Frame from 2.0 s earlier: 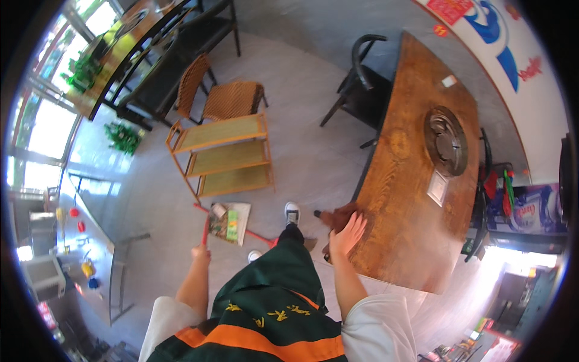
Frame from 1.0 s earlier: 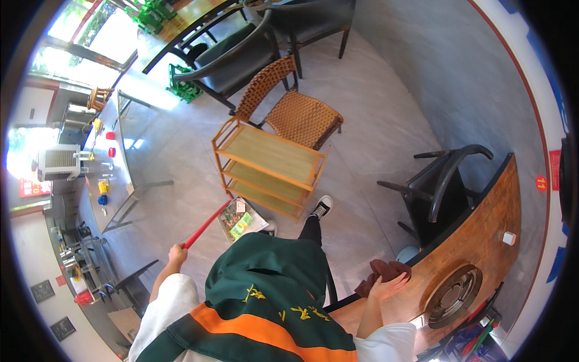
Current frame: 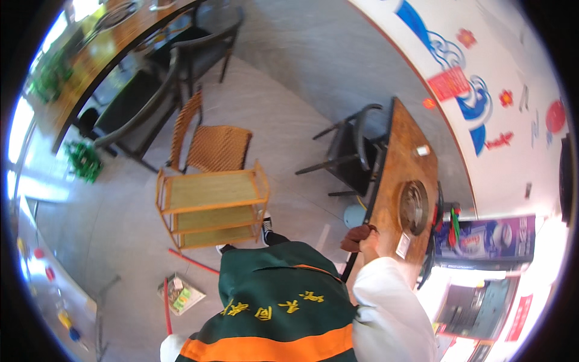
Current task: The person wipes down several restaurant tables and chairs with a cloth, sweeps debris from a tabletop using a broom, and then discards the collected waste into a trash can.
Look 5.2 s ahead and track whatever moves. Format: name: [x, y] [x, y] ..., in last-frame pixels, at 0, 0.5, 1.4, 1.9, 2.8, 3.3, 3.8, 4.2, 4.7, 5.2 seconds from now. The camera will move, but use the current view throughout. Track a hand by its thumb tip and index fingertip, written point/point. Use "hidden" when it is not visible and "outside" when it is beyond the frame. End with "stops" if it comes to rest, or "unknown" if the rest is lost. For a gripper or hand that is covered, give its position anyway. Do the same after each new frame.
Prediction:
brown cleaning cloth: [356, 237] [355, 233] [379, 139] [390, 108] [362, 141] [335, 136] [340, 159] [318, 138] [317, 168] [386, 151]
black chair with curved backrest: [351, 156] [351, 156] [351, 156] [351, 156] [349, 136] [349, 134] [349, 134] [351, 135] [353, 137] [358, 139]
left hand: [163, 332]/[161, 328] [159, 237]/[160, 229] [333, 119]/[334, 116] [356, 111]/[353, 108] [344, 93]/[341, 94] [345, 91]/[340, 90] [345, 89]/[340, 90] [348, 90]/[342, 89] [348, 90]/[343, 90] [355, 106]/[353, 105]
right hand: [362, 240]/[373, 230] [355, 233]/[375, 231] [385, 132]/[393, 127] [390, 109]/[394, 107] [362, 143]/[364, 146] [333, 137]/[333, 137] [337, 154]/[339, 153] [317, 145]/[319, 140] [316, 169]/[320, 169] [383, 152]/[391, 153]

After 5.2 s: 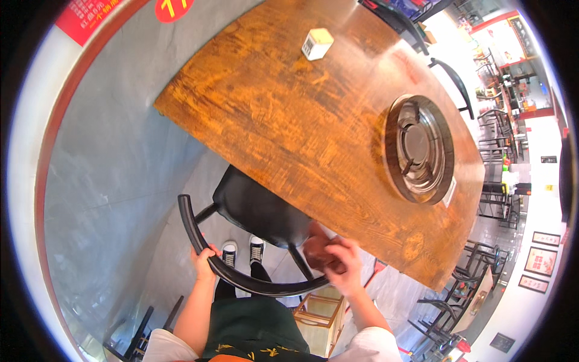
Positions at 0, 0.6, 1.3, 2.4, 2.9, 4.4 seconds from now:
brown cleaning cloth: [322, 251] [177, 93] outside [58, 293] [85, 345] outside
black chair with curved backrest: [261, 210] [243, 202] outside stops
left hand: [212, 252]/[203, 235] [218, 243]/[189, 218] [160, 238]/[154, 227] [198, 344]/[197, 344] [234, 356]/[239, 356] outside
right hand: [324, 263]/[330, 247] [185, 110]/[183, 95] outside [67, 297]/[54, 294] [84, 349]/[77, 347] [119, 360]/[113, 361]

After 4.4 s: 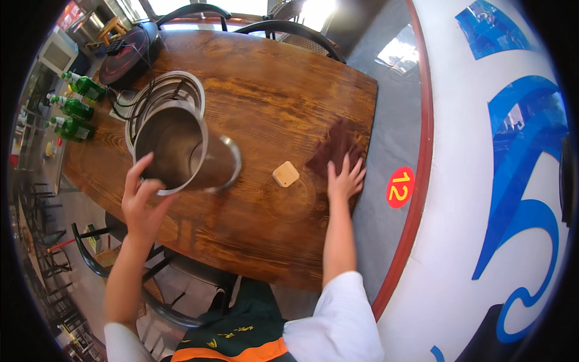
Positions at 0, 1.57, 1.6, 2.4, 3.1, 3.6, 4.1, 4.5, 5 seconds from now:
brown cleaning cloth: [337, 150] [235, 201] [240, 201] [73, 162] [207, 236] [315, 274] [190, 225] [182, 249] [201, 267]
steel cylinder tube: [188, 154] [361, 158] stops
black chair with curved backrest: [199, 270] [199, 270] [199, 270] [199, 270] [199, 270] [191, 255] [181, 252] [182, 246] [182, 245]
left hand: [170, 195]/[158, 190] [138, 289]/[125, 278] [134, 285]/[120, 275] [99, 262]/[90, 256] [112, 279]/[101, 275] [155, 286]/[140, 278] [154, 293]/[139, 284] [155, 295]/[141, 288] [154, 295]/[140, 290]
right hand: [329, 166]/[346, 155] [236, 208]/[237, 191] [238, 206]/[240, 189] [76, 176]/[71, 162] [217, 254]/[203, 237] [312, 289]/[314, 282] [197, 232]/[193, 222] [183, 251]/[178, 246] [203, 270]/[198, 266]

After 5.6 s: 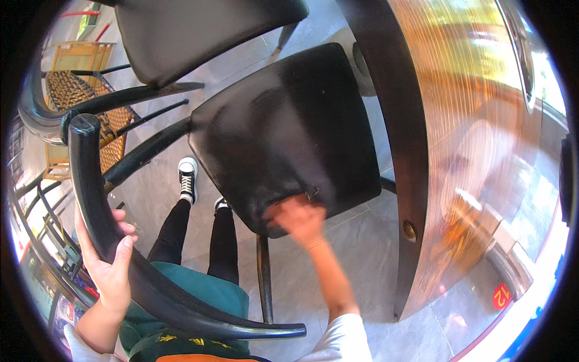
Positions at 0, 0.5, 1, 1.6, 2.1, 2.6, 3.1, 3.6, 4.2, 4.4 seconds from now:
brown cleaning cloth: [291, 208] [370, 80] [278, 105] [407, 58] [277, 62] [136, 226] [293, 310] [198, 298] [286, 15] [269, 1]
black chair with curved backrest: [285, 140] [278, 142] [270, 139] [272, 132] [267, 129] [281, 156] [305, 183] [312, 199] [250, 119] [250, 119]
black chair with curved backrest: [208, 32] [208, 32] [208, 32] [208, 32] [208, 32] [208, 32] [208, 32] [208, 32] [204, 11] [201, 1]
left hand: [127, 238]/[86, 195] [130, 242]/[87, 195] [142, 252]/[103, 202] [160, 281]/[123, 234] [144, 253]/[106, 208] [96, 214]/[104, 171] [202, 251]/[163, 205] [165, 259]/[164, 216] unknown
right hand: [294, 214]/[294, 208] [360, 86]/[365, 81] [279, 131]/[271, 118] [398, 59]/[409, 52] [269, 70]/[272, 65] [136, 257]/[152, 202] [296, 327]/[301, 308] [199, 301]/[204, 259] [281, 21]/[303, 3] [239, 24]/[250, 3]

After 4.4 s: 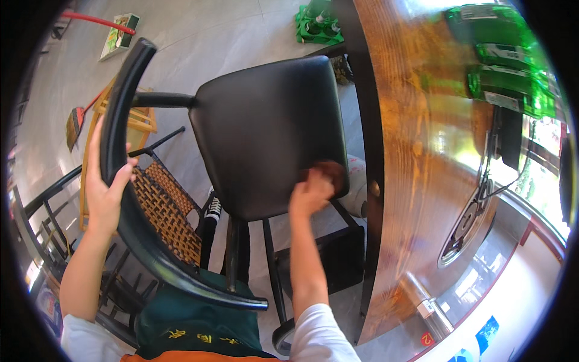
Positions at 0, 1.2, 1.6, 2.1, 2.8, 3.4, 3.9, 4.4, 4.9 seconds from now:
brown cleaning cloth: [326, 177] [208, 115] [341, 169] [199, 127] [278, 286] [391, 263] outside [372, 164] [453, 153]
black chair with curved backrest: [269, 136] [271, 130] [263, 133] [277, 138] [289, 149] [284, 163] [272, 166] stops
left hand: [125, 165]/[105, 120] [126, 180]/[104, 136] [126, 181]/[106, 137] [103, 153]/[113, 124] [184, 167]/[180, 158] [189, 167]/[167, 133] [188, 191]/[167, 159] [179, 176]/[161, 144] [168, 168]/[155, 139]
right hand: [302, 188]/[314, 175] [226, 116]/[223, 108] [338, 169]/[348, 163] [218, 112]/[215, 109] [285, 300]/[293, 287] [354, 275]/[387, 256] outside [344, 195]/[358, 168] [442, 148]/[462, 141]

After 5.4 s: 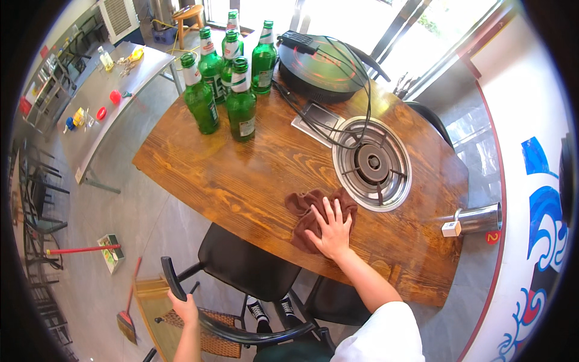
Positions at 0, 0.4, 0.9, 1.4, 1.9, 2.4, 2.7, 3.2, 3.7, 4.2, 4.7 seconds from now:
brown cleaning cloth: [320, 215] [275, 178] [231, 201] [173, 169] [347, 263] [416, 293] [432, 295] [354, 260] [278, 334] [235, 316] [241, 315]
left hand: [188, 295]/[174, 286] [189, 293]/[173, 283] [199, 295]/[180, 286] [198, 293]/[181, 284] [169, 278]/[153, 275] [213, 355]/[191, 351] outside outside outside outside [186, 359]/[188, 358]
right hand: [307, 229]/[314, 204] [265, 195]/[267, 174] [230, 222]/[213, 200] [177, 183]/[161, 169] [350, 274]/[345, 263] [419, 302]/[423, 291] [421, 306]/[430, 289] [346, 275]/[342, 257] [288, 328]/[268, 331] [232, 314]/[223, 305] [230, 314]/[227, 300]

